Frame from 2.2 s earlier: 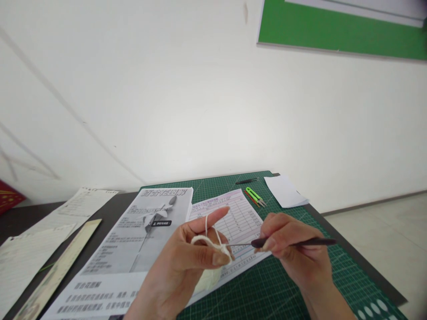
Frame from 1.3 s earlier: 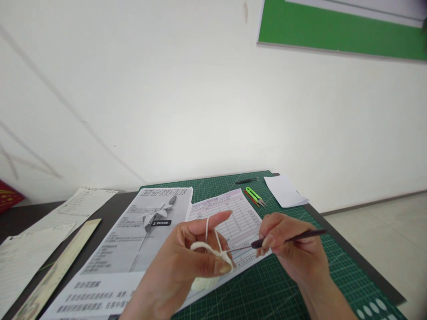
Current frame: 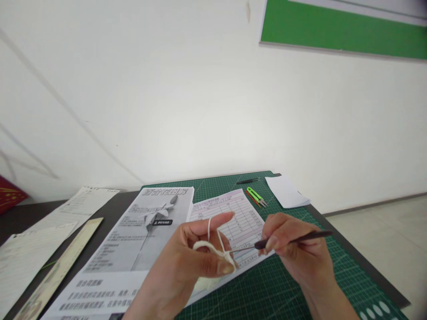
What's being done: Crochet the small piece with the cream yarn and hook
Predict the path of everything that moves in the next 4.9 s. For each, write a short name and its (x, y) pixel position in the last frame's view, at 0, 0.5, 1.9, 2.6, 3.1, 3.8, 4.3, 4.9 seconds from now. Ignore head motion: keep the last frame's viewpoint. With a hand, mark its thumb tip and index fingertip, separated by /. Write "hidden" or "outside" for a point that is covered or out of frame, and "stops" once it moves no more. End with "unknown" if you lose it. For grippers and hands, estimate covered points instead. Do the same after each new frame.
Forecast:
dark-handled crochet hook: (280, 242) (285, 245) (262, 219) (266, 234) (271, 230) (266, 224) (258, 229) (263, 226)
small cream crochet piece: (218, 252) (219, 253) (226, 231) (221, 232) (218, 236) (219, 240) (226, 232) (229, 229)
left hand: (234, 268)/(232, 218) (233, 275)/(234, 223) (240, 229)/(225, 201) (232, 234)/(223, 199) (229, 241)/(220, 199) (236, 247)/(225, 202) (244, 228)/(220, 195) (246, 230)/(230, 200)
right hand: (278, 248)/(274, 250) (282, 253)/(279, 256) (259, 215)/(252, 214) (256, 238)/(256, 233) (269, 232)/(267, 229) (267, 220)/(261, 220) (245, 233)/(246, 226) (241, 230)/(247, 222)

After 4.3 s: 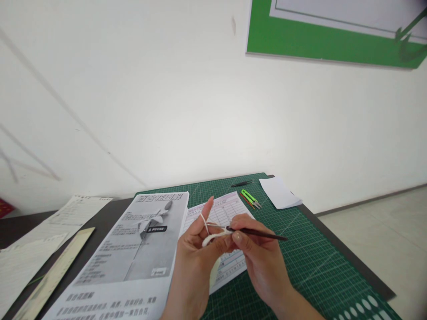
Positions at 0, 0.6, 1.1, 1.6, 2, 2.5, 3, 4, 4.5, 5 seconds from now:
dark-handled crochet hook: (248, 231) (253, 228) (255, 228) (251, 227) (252, 226) (258, 229) (257, 236) (265, 231) (248, 230) (245, 234)
small cream crochet piece: (218, 236) (221, 232) (223, 234) (225, 234) (225, 234) (223, 232) (224, 243) (239, 267) (224, 270) (219, 270)
left hand: (235, 230)/(213, 199) (237, 233)/(223, 203) (232, 228)/(217, 200) (229, 227)/(207, 197) (233, 228)/(217, 199) (219, 227)/(212, 201) (236, 239)/(221, 197) (181, 206)/(182, 204) (193, 208)/(209, 219) (219, 229)/(225, 255)
right hand: (236, 235)/(237, 229) (232, 233)/(238, 225) (235, 234)/(236, 228) (235, 232)/(233, 226) (233, 232)/(239, 224) (236, 234)/(241, 228) (234, 241)/(238, 238) (249, 253)/(250, 240) (235, 254)/(234, 241) (229, 260)/(231, 246)

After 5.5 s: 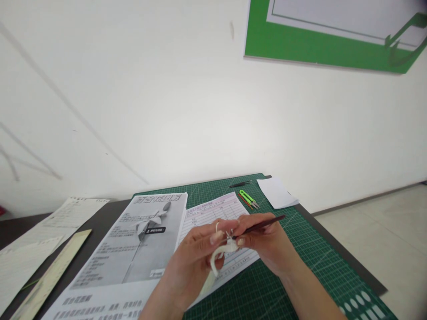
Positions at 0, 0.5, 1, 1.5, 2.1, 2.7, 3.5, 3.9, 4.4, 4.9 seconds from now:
dark-handled crochet hook: (251, 229) (254, 231) (253, 227) (247, 226) (255, 226) (253, 227) (252, 254) (245, 225) (252, 224) (260, 226)
small cream crochet piece: (223, 250) (229, 241) (230, 234) (226, 233) (227, 236) (229, 237) (222, 235) (226, 238) (229, 251) (230, 257)
left hand: (226, 233)/(235, 227) (241, 243)/(235, 217) (234, 234)/(227, 210) (235, 232)/(229, 209) (220, 240)/(226, 214) (234, 236)/(221, 200) (226, 227)/(213, 198) (230, 240)/(218, 202) (234, 249)/(227, 210) (234, 255)/(229, 215)
right hand: (233, 246)/(237, 237) (232, 240)/(234, 236) (238, 229)/(234, 226) (231, 236)/(235, 223) (235, 234)/(241, 226) (236, 232)/(237, 228) (236, 244)/(229, 237) (245, 226)/(241, 224) (254, 221)/(248, 228) (260, 224)/(254, 233)

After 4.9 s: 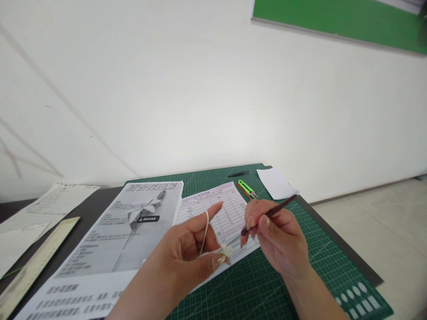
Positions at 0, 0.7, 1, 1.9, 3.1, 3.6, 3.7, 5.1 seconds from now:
dark-handled crochet hook: (262, 220) (271, 229) (270, 263) (255, 239) (231, 253) (272, 263) (275, 254) (249, 214)
small cream crochet piece: (225, 253) (219, 250) (215, 242) (206, 224) (210, 223) (214, 225) stops
left hand: (230, 252)/(226, 206) (231, 250)/(232, 218) (222, 237)/(222, 213) (214, 218)/(193, 189) (214, 219)/(195, 191) (220, 222)/(203, 191) (222, 224)/(206, 193) (223, 225)/(224, 200)
right hand: (262, 218)/(254, 227) (262, 234)/(251, 241) (243, 263)/(231, 261) (242, 239)/(235, 233) (231, 264)/(217, 251) (245, 254)/(236, 246) (248, 252)/(240, 244) (245, 208)/(239, 213)

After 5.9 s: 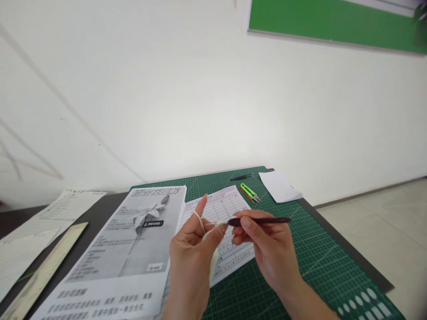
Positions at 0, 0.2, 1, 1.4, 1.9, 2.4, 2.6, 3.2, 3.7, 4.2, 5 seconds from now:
dark-handled crochet hook: (252, 221) (249, 249) (261, 228) (261, 227) (264, 228) (254, 219) (250, 217) (250, 254) (261, 228) (261, 225) (252, 219)
small cream crochet piece: (218, 228) (218, 227) (213, 235) (212, 239) (213, 247) (215, 249) (216, 238) (217, 231) (216, 236) (214, 241) (216, 244)
left hand: (227, 220)/(206, 197) (226, 220)/(206, 198) (223, 233)/(211, 198) (225, 242)/(221, 205) (220, 254)/(223, 214) (231, 253)/(228, 220) (231, 238)/(227, 212) (229, 228)/(212, 197) (224, 235)/(216, 200) (222, 247)/(219, 205) (231, 246)/(220, 208)
right hand: (242, 220)/(238, 216) (236, 243)/(224, 232) (253, 232)/(251, 228) (259, 230)/(256, 227) (264, 231)/(261, 231) (253, 212)/(247, 218) (248, 211)/(242, 214) (237, 248)/(228, 235) (254, 232)/(250, 227) (261, 226)/(258, 226) (254, 214)/(248, 219)

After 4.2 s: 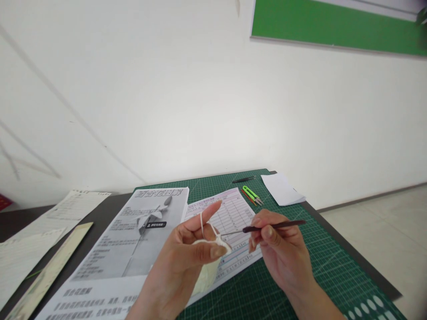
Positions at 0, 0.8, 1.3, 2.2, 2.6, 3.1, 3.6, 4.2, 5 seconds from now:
dark-handled crochet hook: (264, 228) (255, 221) (248, 224) (250, 220) (251, 220) (257, 223) (253, 226) (248, 224) (268, 250)
small cream crochet piece: (218, 243) (220, 245) (223, 232) (227, 228) (228, 228) (229, 232) (234, 241) (227, 244) (228, 229)
left hand: (225, 248)/(222, 206) (234, 247)/(224, 209) (235, 226)/(221, 200) (232, 224)/(230, 211) (234, 225)/(226, 207) (226, 228)/(228, 203) (240, 234)/(226, 199) (235, 240)/(221, 194) (229, 228)/(202, 189)
right hand: (264, 228)/(261, 228) (257, 217)/(251, 221) (239, 227)/(238, 221) (236, 225)/(238, 217) (234, 230)/(241, 219) (237, 232)/(246, 221) (234, 239)/(242, 227) (247, 224)/(244, 221) (250, 245)/(248, 235)

